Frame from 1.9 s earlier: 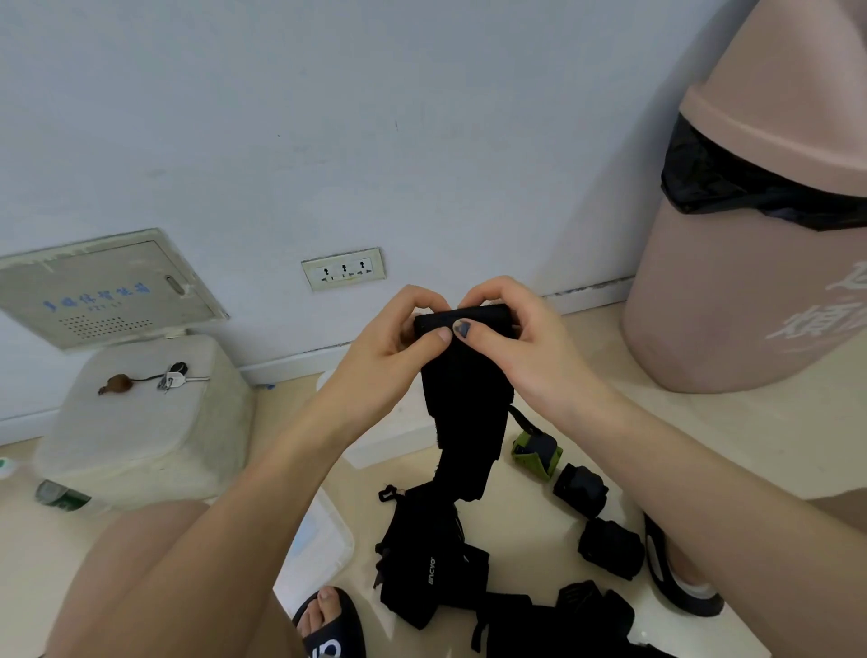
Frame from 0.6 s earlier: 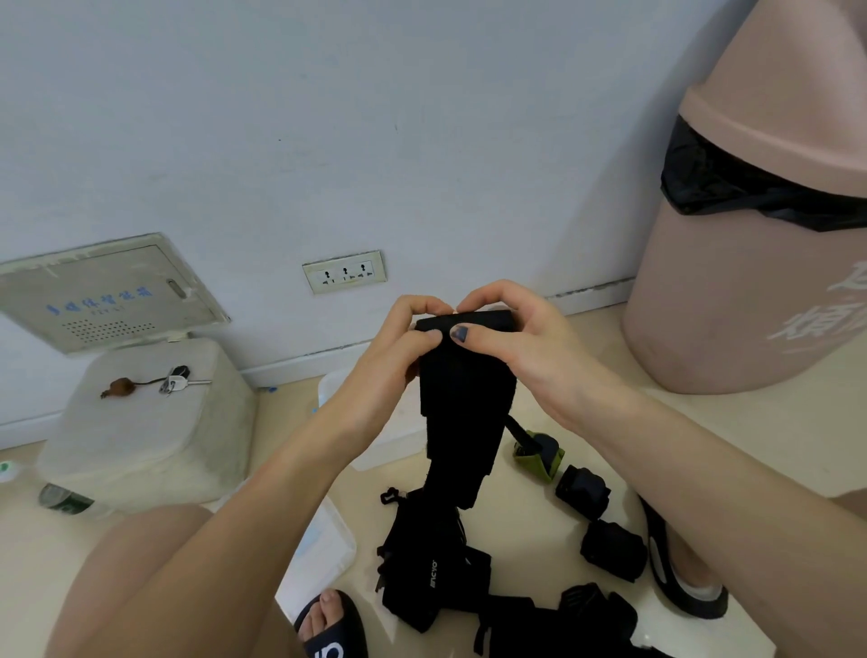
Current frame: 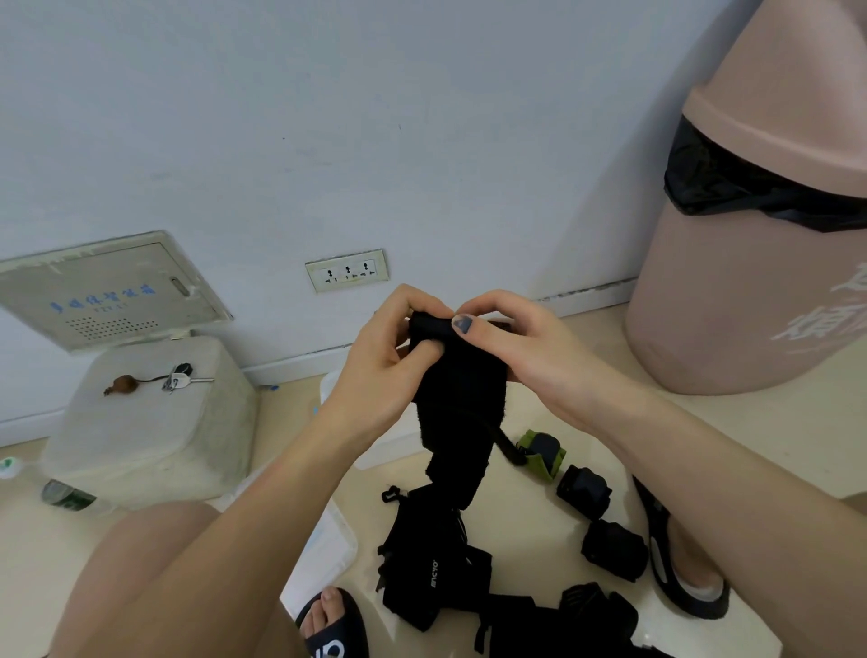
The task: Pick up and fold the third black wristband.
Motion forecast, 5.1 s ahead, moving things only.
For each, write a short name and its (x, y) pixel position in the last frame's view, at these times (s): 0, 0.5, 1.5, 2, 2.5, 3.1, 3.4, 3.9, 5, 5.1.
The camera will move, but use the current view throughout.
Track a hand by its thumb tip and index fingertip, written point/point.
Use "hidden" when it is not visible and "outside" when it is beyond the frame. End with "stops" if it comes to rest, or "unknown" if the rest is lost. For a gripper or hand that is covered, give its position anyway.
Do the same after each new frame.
black XTEP wristband: (461, 391) (460, 393) (453, 388) (450, 393) (442, 386) (448, 385) (457, 392) (459, 398) (449, 399) (448, 400)
left hand: (434, 339)/(450, 321) (437, 336)/(455, 326) (440, 338)/(449, 312) (436, 329)/(444, 308) (423, 320)/(427, 297) (433, 325)/(439, 298) (438, 333)/(452, 307) (438, 348)/(449, 328) (435, 334)/(444, 313) (431, 339)/(440, 314)
right hand: (456, 319)/(452, 322) (455, 354)/(463, 321) (461, 317)/(457, 319) (458, 330)/(459, 320) (467, 364)/(473, 357) (457, 350)/(494, 341) (457, 359)/(464, 325) (461, 354)/(468, 311) stops

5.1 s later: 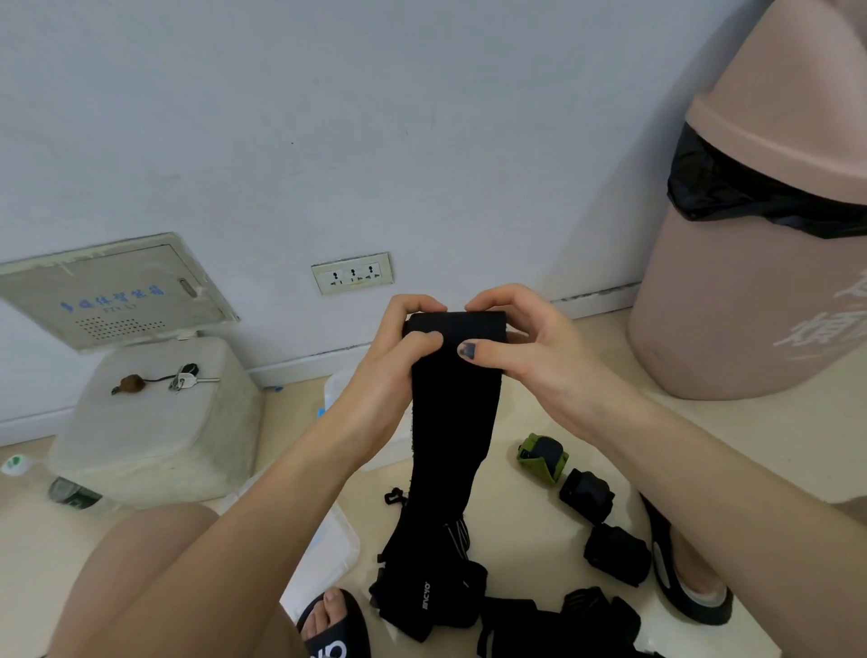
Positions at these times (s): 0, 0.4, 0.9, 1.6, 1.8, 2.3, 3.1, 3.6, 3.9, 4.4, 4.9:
black XTEP wristband: (454, 400) (454, 397) (451, 400) (442, 400) (437, 382) (457, 404) (452, 402) (461, 404) (458, 401) (463, 406) (462, 397)
right hand: (467, 352)/(470, 316) (459, 325)/(455, 316) (456, 329)/(453, 323) (456, 328)/(458, 300) (537, 267)/(516, 278) (469, 303)/(456, 323) (459, 311)/(451, 317) (455, 340)/(460, 310) (465, 307)/(456, 323) (463, 327)/(463, 318) (461, 315)/(462, 318)

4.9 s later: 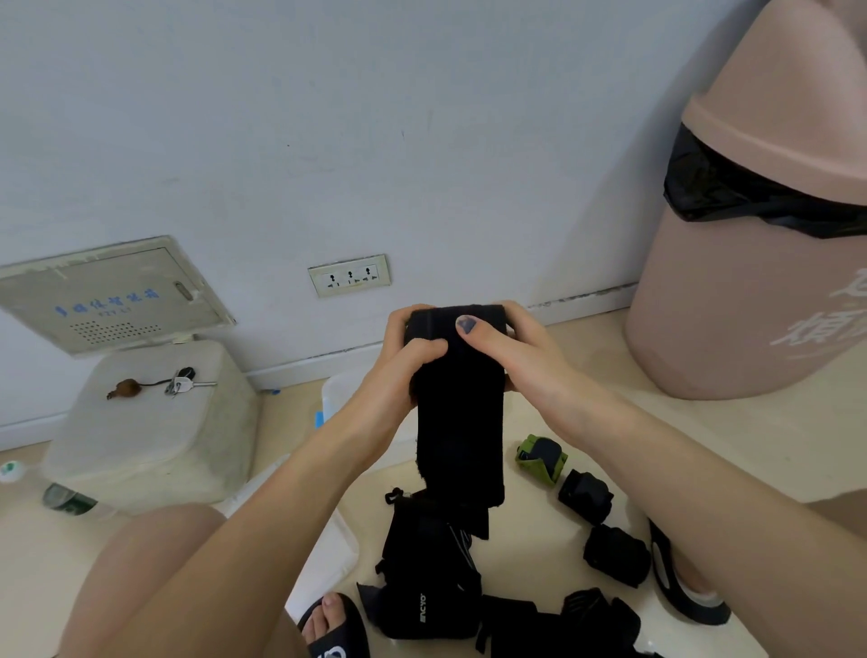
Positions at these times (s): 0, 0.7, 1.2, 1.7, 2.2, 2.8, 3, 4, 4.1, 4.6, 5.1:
black XTEP wristband: (461, 400) (454, 400) (460, 408) (462, 402) (460, 405) (463, 393) (462, 404) (448, 356) (435, 346) (444, 347) (468, 386)
left hand: (444, 347)/(445, 315) (441, 345)/(442, 315) (446, 366)/(452, 321) (434, 322)/(442, 333) (450, 328)/(442, 333) (447, 322)/(456, 330) (442, 330)/(452, 322) (427, 329)/(422, 313) (421, 325)/(408, 305) (450, 354)/(436, 328) (469, 377)/(470, 365)
right hand: (459, 318)/(460, 321) (457, 319)/(451, 324) (454, 326)/(455, 327) (445, 340)/(454, 325) (447, 347)/(449, 330) (457, 341)/(456, 326) (449, 351)/(458, 314) (444, 387)/(458, 354) (450, 412)/(459, 369) (470, 360)/(469, 360) (489, 349)/(479, 375)

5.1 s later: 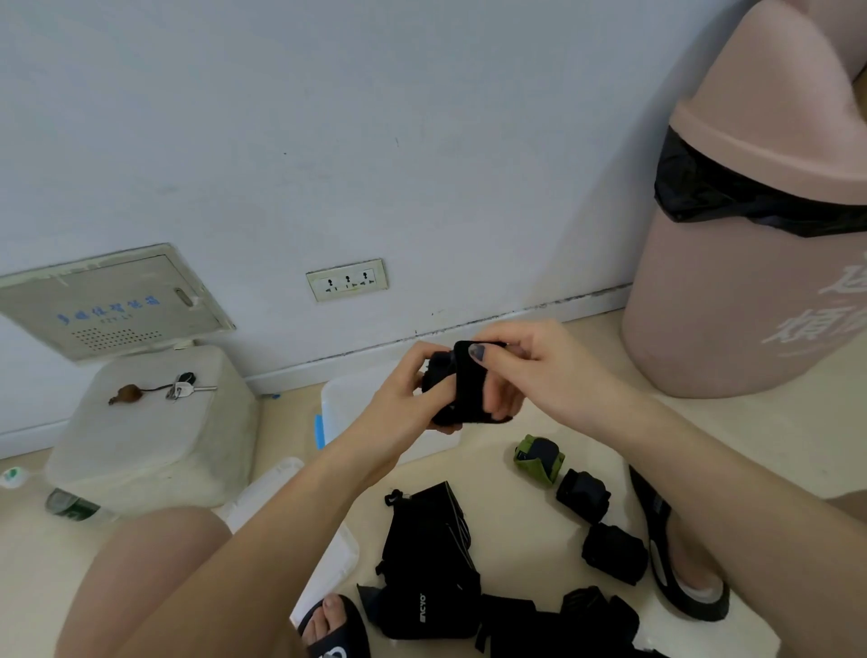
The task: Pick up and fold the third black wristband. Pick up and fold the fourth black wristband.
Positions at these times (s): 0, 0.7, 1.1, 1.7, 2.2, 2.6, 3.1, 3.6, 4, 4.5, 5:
black XTEP wristband: (461, 384) (497, 408) (500, 438) (485, 474) (528, 475) (527, 492) (527, 498) (541, 507) stops
black JINGYO wristband: (424, 604) (424, 604) (424, 604) (424, 604) (424, 604) (424, 604) (424, 604) (440, 590) (443, 588) (431, 632) (428, 642)
black JINGYO wristband: (538, 635) (538, 635) (538, 635) (538, 635) (538, 635) (538, 635) (538, 635) (541, 652) (550, 655) outside outside
left hand: (462, 376)/(463, 364) (478, 372)/(488, 392) (502, 383)/(487, 402) (477, 424)/(478, 430) (456, 476)/(451, 478) (432, 587)/(429, 544) (415, 600)/(429, 544) (428, 607)/(431, 593) (431, 591)/(432, 572) (421, 587)/(431, 582) (437, 591)/(449, 616)
right hand: (480, 347)/(470, 373) (509, 353)/(501, 377) (515, 380)/(497, 366) (483, 507)/(472, 426) (523, 511)/(541, 464) (526, 522)/(542, 489) (533, 523)/(548, 479) outside/(566, 618) (594, 647)/(592, 649) (548, 604)/(530, 597) (577, 604)/(565, 602)

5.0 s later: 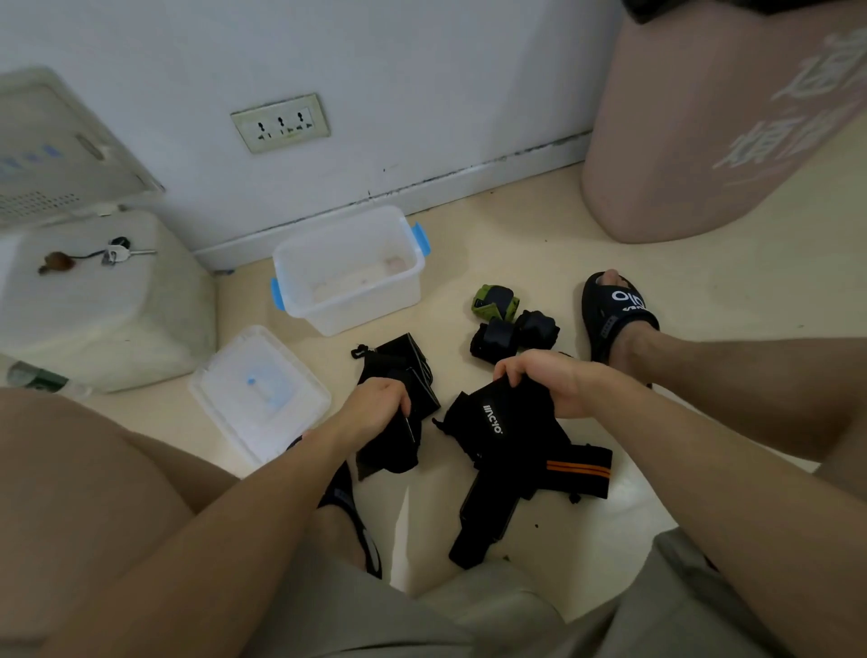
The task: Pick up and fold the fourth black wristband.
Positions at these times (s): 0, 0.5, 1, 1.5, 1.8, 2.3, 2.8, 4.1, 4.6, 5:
black JINGYO wristband: (390, 437) (397, 421) (350, 394) (364, 328) (385, 267) (379, 228) (362, 224) (343, 195) (345, 203) (335, 198)
black JINGYO wristband: (499, 418) (486, 410) (444, 403) (430, 364) (456, 311) (440, 275) (418, 270) (395, 249) (392, 204) (378, 187)
black wrist wrap with grey lettering: hidden hidden (376, 435) (369, 414) (409, 376) (420, 334) (412, 326) (364, 321) (400, 323) (408, 327)
left hand: (395, 399)/(406, 414) (395, 412)/(407, 398) (351, 366)/(374, 366) (380, 295)/(377, 284) (338, 225)/(329, 219) (314, 170)/(312, 158) (302, 144)/(301, 140) (314, 131)/(314, 112) (361, 264)/(378, 259) (387, 337)/(395, 326)
right hand: (516, 391)/(505, 390) (495, 384)/(479, 389) (429, 374)/(411, 374) (395, 321)/(393, 327) (421, 271)/(419, 281) (411, 237)/(415, 251) (395, 237)/(394, 249) (359, 205)/(365, 218) (361, 150)/(366, 175) (358, 135)/(359, 153)

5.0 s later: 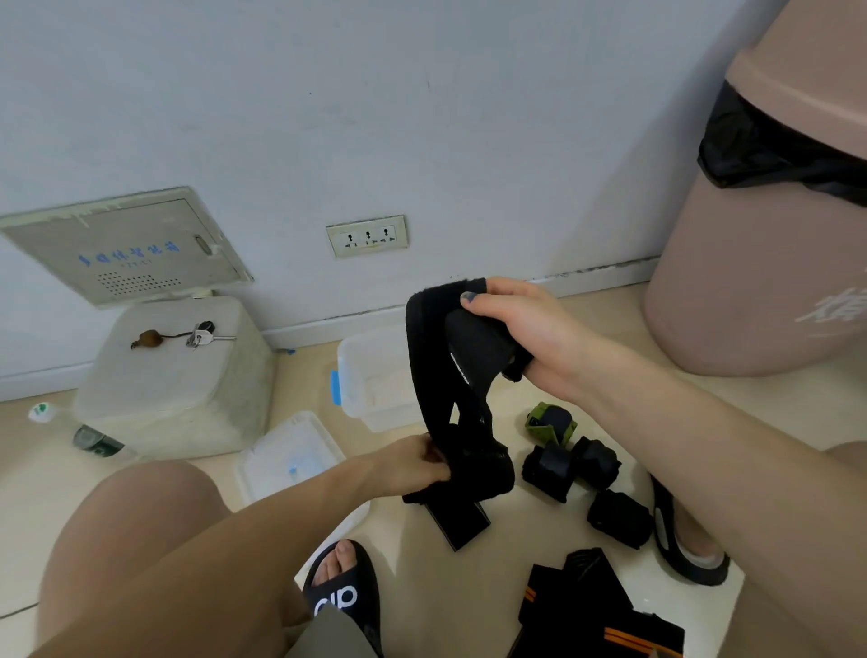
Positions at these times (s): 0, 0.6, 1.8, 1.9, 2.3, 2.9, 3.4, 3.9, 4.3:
black JINGYO wristband: (429, 350) (432, 340) (447, 309) (444, 319) (450, 366) (437, 350) (434, 365) (428, 372) (416, 376)
black JINGYO wristband: (478, 355) (476, 335) (495, 341) (495, 348) (503, 371) (513, 380) (497, 376) (489, 363) (479, 354)
black wrist wrap with grey lettering: (474, 468) (471, 456) (403, 546) stops
left hand: (450, 474)/(457, 456) (441, 454)/(446, 453) (432, 461)/(416, 422) (448, 437)/(425, 390) (455, 360)/(451, 338) (435, 324)/(418, 265) (462, 309)/(475, 289) (465, 318)/(458, 322) (462, 315)/(455, 319)
right hand: (461, 299)/(458, 312) (463, 281)/(458, 287) (483, 275)/(479, 291) (479, 283)/(478, 298) (470, 310)/(484, 324) (480, 334)/(481, 309) (489, 361)/(472, 313) (489, 322)/(486, 283) (488, 307)/(504, 264)

